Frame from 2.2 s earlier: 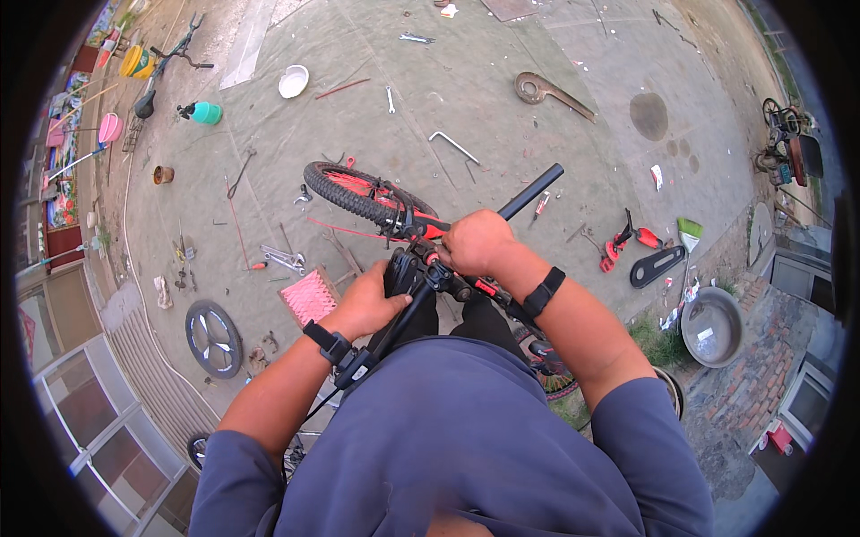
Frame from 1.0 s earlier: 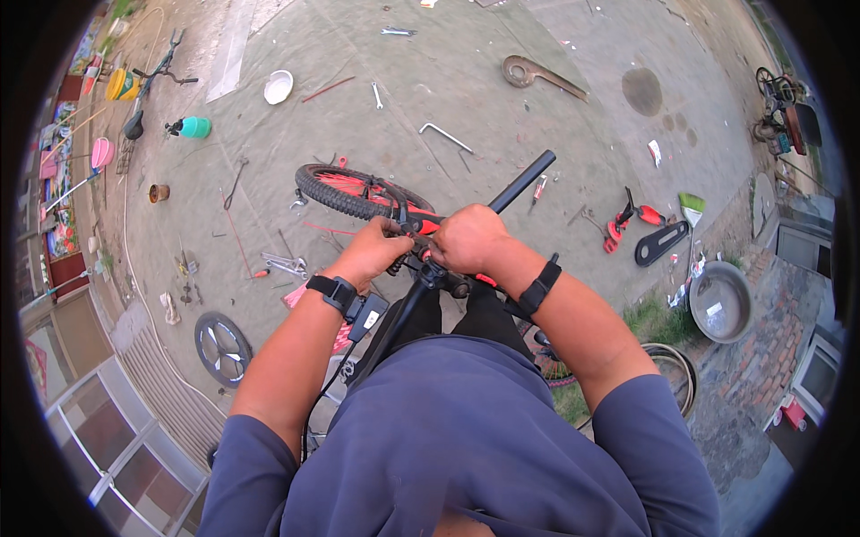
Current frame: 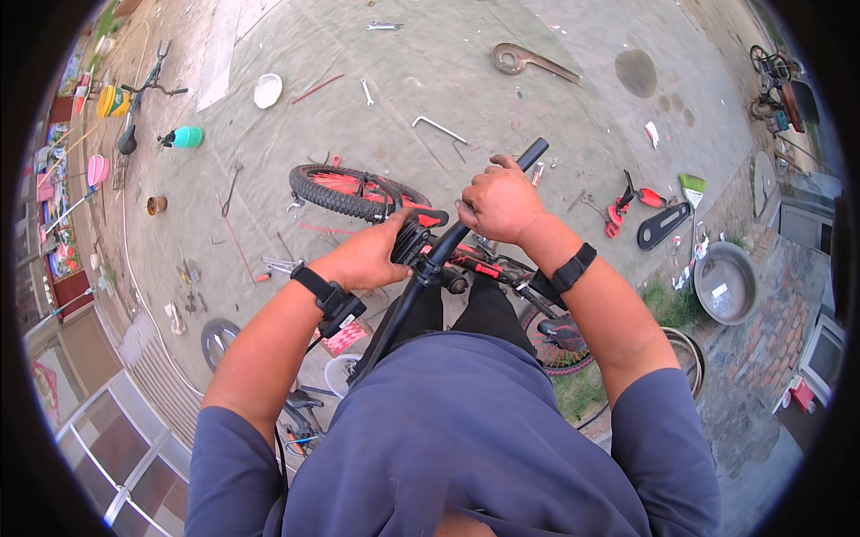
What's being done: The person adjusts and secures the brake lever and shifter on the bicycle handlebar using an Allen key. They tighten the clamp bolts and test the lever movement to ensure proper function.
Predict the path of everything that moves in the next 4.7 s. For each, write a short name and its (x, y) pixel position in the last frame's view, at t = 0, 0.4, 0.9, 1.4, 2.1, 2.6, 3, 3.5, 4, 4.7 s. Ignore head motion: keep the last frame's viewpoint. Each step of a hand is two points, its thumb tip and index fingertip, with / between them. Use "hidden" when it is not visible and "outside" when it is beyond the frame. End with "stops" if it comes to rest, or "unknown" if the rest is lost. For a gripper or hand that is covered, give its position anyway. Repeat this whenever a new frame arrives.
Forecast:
black folding Allen key multi-tool: (410, 243) (414, 256) (410, 253) (411, 238) (408, 252) (430, 249) (425, 265) (420, 259) (415, 279) (405, 264)
left hand: (407, 273)/(410, 216) (393, 273)/(418, 241) (396, 275)/(414, 232) (425, 261)/(413, 247) (427, 247)/(420, 252) (421, 274)/(426, 236) (410, 283)/(426, 242) (435, 267)/(422, 246) (426, 304)/(422, 251) (382, 287)/(413, 231)

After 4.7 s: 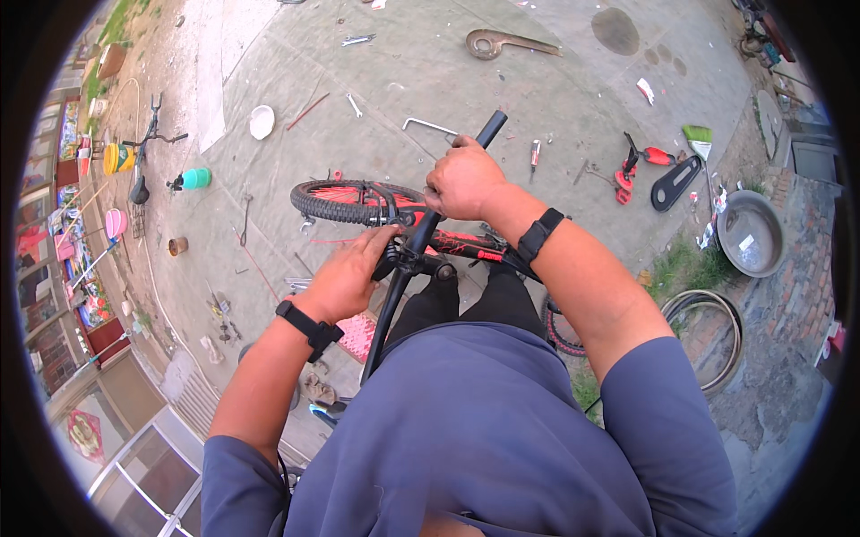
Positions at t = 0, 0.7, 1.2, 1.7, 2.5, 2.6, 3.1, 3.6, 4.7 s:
black folding Allen key multi-tool: (390, 258) (392, 245) (385, 245) (385, 243) (396, 234) (401, 237) (404, 245) (405, 230) (398, 243)
left hand: (372, 283)/(392, 225) (379, 253)/(389, 223) (372, 240)/(379, 244) (399, 234)/(394, 239) (397, 267)/(393, 227) (392, 268)/(398, 218) (401, 266)/(407, 222) (431, 232)/(406, 236) (422, 250)/(383, 225)

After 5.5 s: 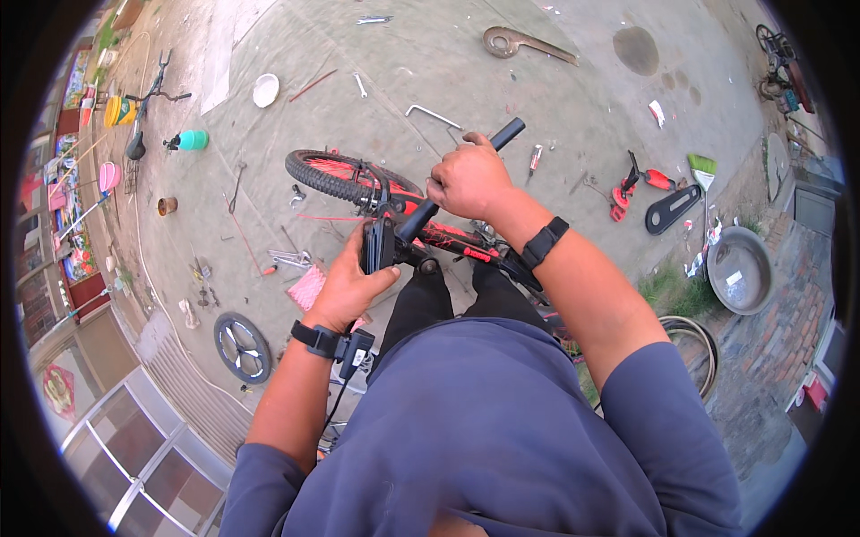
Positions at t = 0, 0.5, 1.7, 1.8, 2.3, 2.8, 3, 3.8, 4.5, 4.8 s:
red and black bicycle: (422, 232) (422, 236) (412, 243) (414, 241) (415, 239) (394, 258) (391, 259) (395, 259) (387, 256) (386, 257)
black folding Allen key multi-tool: (378, 247) (379, 244) (335, 319) (336, 321) (338, 340) (345, 295) (354, 288) (370, 283) stops
left hand: (396, 272)/(375, 221) (384, 275)/(388, 211) (345, 324)/(316, 311) (349, 324)/(314, 314) (347, 339)/(321, 339) (353, 302)/(339, 288) (362, 297)/(348, 283) (381, 293)/(354, 275) (367, 301)/(359, 267) (363, 301)/(343, 277)
right hand: (437, 183)/(452, 187) (443, 183)/(457, 188) (470, 193)/(471, 169) (488, 163)/(493, 141) (482, 156)/(482, 133) (411, 251)/(407, 222) (409, 250)/(406, 224) (407, 250)/(403, 225) (379, 297)/(361, 259) (379, 299)/(369, 270)

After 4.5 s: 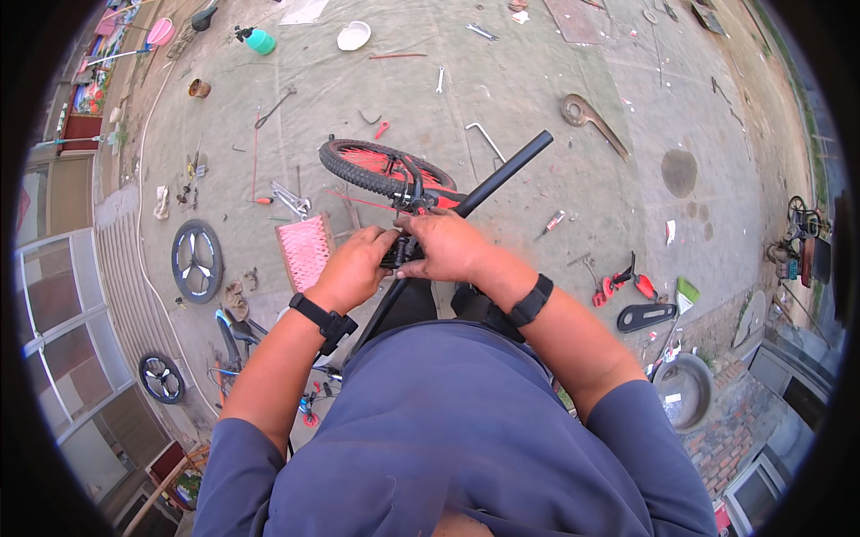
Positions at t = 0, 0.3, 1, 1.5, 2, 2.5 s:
black folding Allen key multi-tool: (399, 251) (390, 254) (389, 258) (410, 227) (397, 239) (385, 251)
left hand: (385, 271)/(397, 236) (377, 269)/(369, 238) (393, 229)/(392, 255) (405, 255)/(417, 211) (403, 312)/(421, 303) (391, 241)/(388, 243)
right hand: (402, 272)/(400, 230) (399, 274)/(402, 244) (427, 257)/(411, 240) (450, 226)/(446, 217) stops

